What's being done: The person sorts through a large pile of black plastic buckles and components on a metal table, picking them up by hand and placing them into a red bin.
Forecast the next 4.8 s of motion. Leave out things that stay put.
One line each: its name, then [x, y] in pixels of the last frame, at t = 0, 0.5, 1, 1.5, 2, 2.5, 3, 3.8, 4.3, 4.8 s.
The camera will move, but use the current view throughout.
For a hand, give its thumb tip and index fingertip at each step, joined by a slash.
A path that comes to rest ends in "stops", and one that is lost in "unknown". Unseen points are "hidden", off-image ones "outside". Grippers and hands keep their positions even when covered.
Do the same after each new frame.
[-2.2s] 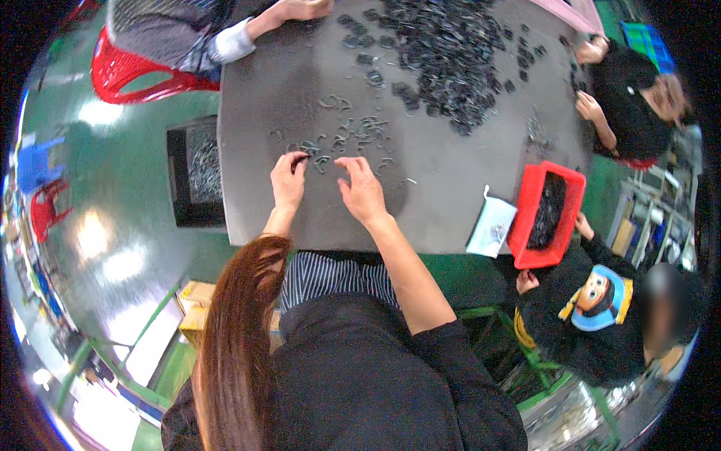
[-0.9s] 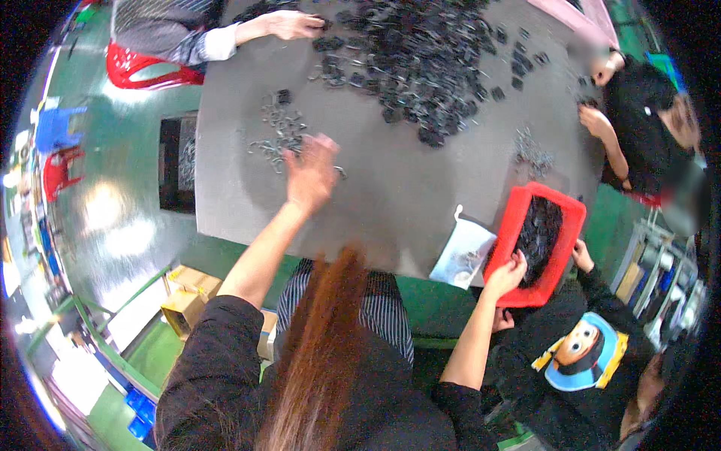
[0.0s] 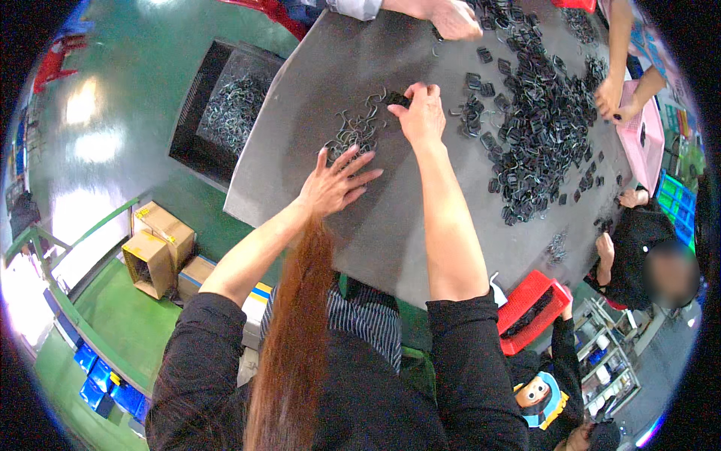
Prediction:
black plastic buckle: [398, 100] [445, 175] [484, 225] hidden hidden hidden hidden hidden hidden hidden
handful of black buckles and hooks: hidden hidden hidden [505, 200] [488, 169] [431, 186] [431, 186] hidden hidden hidden
bunch of black buckles: hidden hidden hidden hidden hidden hidden hidden [427, 115] [401, 133] [389, 128]
bunch of black buckles: hidden hidden hidden hidden hidden hidden hidden hidden [481, 223] [453, 188]
left hand: [364, 189]/[380, 168] [331, 106]/[331, 81] [293, 166]/[301, 141] [412, 167]/[428, 146] [506, 172]/[502, 158] [442, 152]/[435, 148] [415, 167]/[406, 158] [436, 119]/[432, 117] [416, 143]/[413, 140] [402, 138]/[389, 122]
right hand: [397, 105]/[413, 93] [441, 178]/[447, 179] [487, 236]/[489, 234] [524, 271]/[539, 262] [481, 189]/[511, 172] [492, 216]/[501, 204] [462, 225]/[475, 221] [448, 165]/[455, 159] [479, 210]/[477, 205] [453, 187]/[458, 188]

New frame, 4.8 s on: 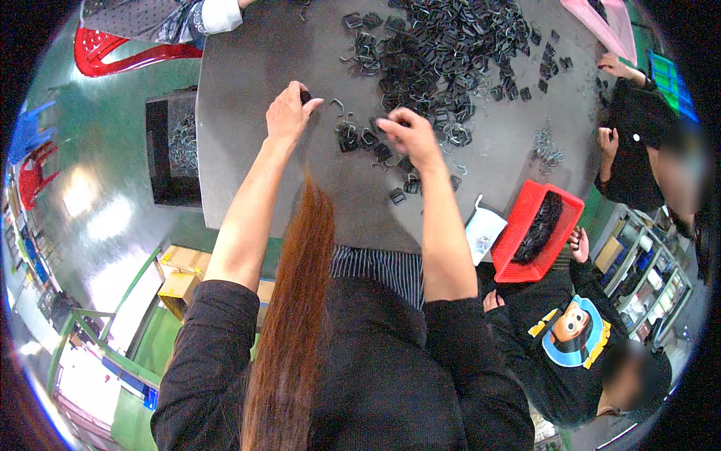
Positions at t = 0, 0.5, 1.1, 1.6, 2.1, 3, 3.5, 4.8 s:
bunch of black buckles: [304, 98] [294, 110] [294, 143] [373, 141] [421, 145] [419, 176] [388, 176] [380, 166]
bunch of black buckles: [383, 125] [372, 140] [449, 194] [440, 167] [449, 168] [468, 196] [449, 219] [425, 185]
left hand: [320, 101]/[303, 92] [310, 113]/[287, 105] [314, 140]/[318, 138] [383, 149]/[375, 137] [437, 154]/[428, 150] [423, 183]/[424, 171] [410, 166]/[407, 163] [380, 173]/[367, 157]
right hand: [382, 124]/[390, 122] [370, 143]/[380, 138] [449, 178]/[446, 167] [431, 167]/[441, 163] [446, 172]/[454, 165] [458, 194]/[461, 189] [443, 211]/[455, 209] [410, 186]/[420, 180]

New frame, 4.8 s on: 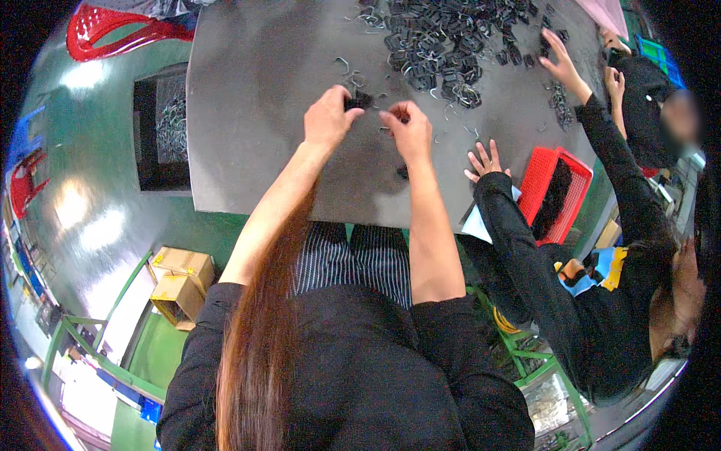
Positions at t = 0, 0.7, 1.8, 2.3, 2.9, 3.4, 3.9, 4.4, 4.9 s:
bunch of black buckles: [356, 103] [300, 113] [357, 123] [502, 147] hidden hidden hidden hidden hidden
bunch of black buckles: [400, 117] [407, 121] [405, 175] [513, 188] hidden hidden hidden hidden hidden
handful of black buckles and hooks: hidden hidden hidden hidden [425, 76] [356, 68] [351, 104] stops
bunch of black buckles: hidden hidden hidden hidden hidden hidden hidden [322, 50] [305, 81]
bunch of black buckles: hidden hidden hidden hidden hidden hidden [440, 84] [428, 95] [423, 79]
left hand: [356, 108]/[344, 95] [304, 99]/[295, 114] [370, 110]/[365, 121] [516, 142]/[509, 142] [414, 106]/[415, 68] [357, 62]/[349, 51] [324, 57]/[319, 44] [334, 48]/[332, 41] [315, 77]/[313, 78]
right hand: [385, 118]/[395, 114] [395, 120]/[407, 112] [391, 179]/[401, 174] [530, 178]/[524, 177] [450, 122]/[482, 101] [358, 74]/[356, 54] [428, 85]/[434, 68] [429, 87]/[434, 81] [422, 62]/[427, 63]

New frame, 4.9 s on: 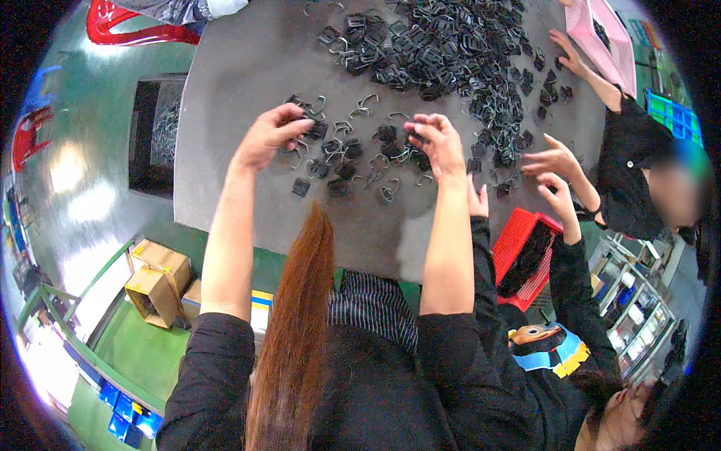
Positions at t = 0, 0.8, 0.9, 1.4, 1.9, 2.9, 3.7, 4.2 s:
bunch of black buckles: [297, 122] [248, 133] [246, 136] [235, 157] [212, 175] [317, 159] [366, 150] [539, 242]
bunch of black buckles: [418, 135] [323, 133] [315, 132] [323, 162] [343, 178] [452, 192] [459, 178] [537, 263]
left hand: [308, 119]/[307, 119] [260, 119]/[261, 123] [254, 128]/[254, 130] [240, 150]/[237, 154] [204, 168]/[219, 168] [329, 139]/[337, 144] [391, 141]/[382, 146] [548, 250]/[540, 231]
right hand: [420, 118]/[425, 119] [316, 141]/[341, 132] [305, 139]/[331, 127] [308, 140]/[314, 143] [338, 155]/[335, 156] [467, 175]/[456, 164] [459, 169]/[461, 170] [541, 255]/[545, 259]

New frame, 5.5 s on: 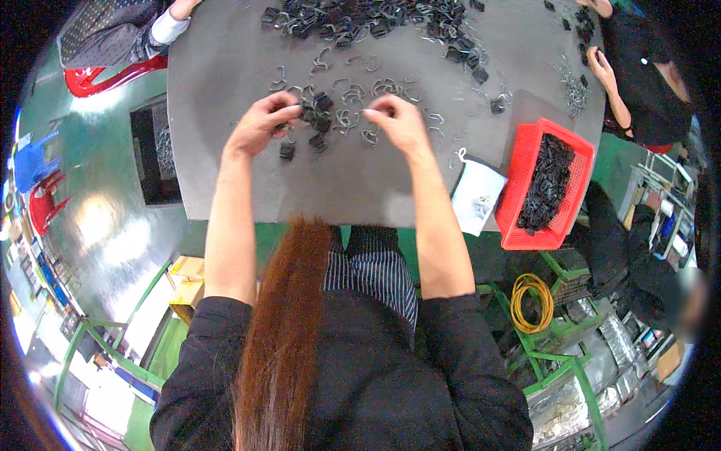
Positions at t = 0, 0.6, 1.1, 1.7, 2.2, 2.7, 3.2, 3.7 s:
few black buckles: [288, 116] [293, 149] [275, 162] [338, 141] [528, 138] hidden hidden hidden
few black buckles: hidden [375, 113] [340, 101] [414, 122] [532, 187] hidden hidden hidden
bunch of metal hooks: [344, 101] [344, 101] [344, 101] [344, 101] [344, 101] [344, 101] [253, 114] [265, 131]
cluster of black buckles and hooks: hidden hidden hidden hidden [527, 81] [527, 81] [459, 34] [428, 59]
left hand: [296, 109]/[296, 109] [296, 152]/[279, 144] [288, 140]/[292, 145] [344, 146]/[334, 143] [542, 153]/[531, 140] [446, 157]/[465, 135] [297, 100]/[291, 76] [315, 68]/[301, 44]
right hand: [366, 114]/[374, 106] [376, 110]/[384, 114] [340, 100]/[352, 87] [420, 127]/[418, 128] [536, 176]/[532, 176] [546, 163]/[550, 152] [428, 39]/[469, 25] [436, 76]/[439, 68]

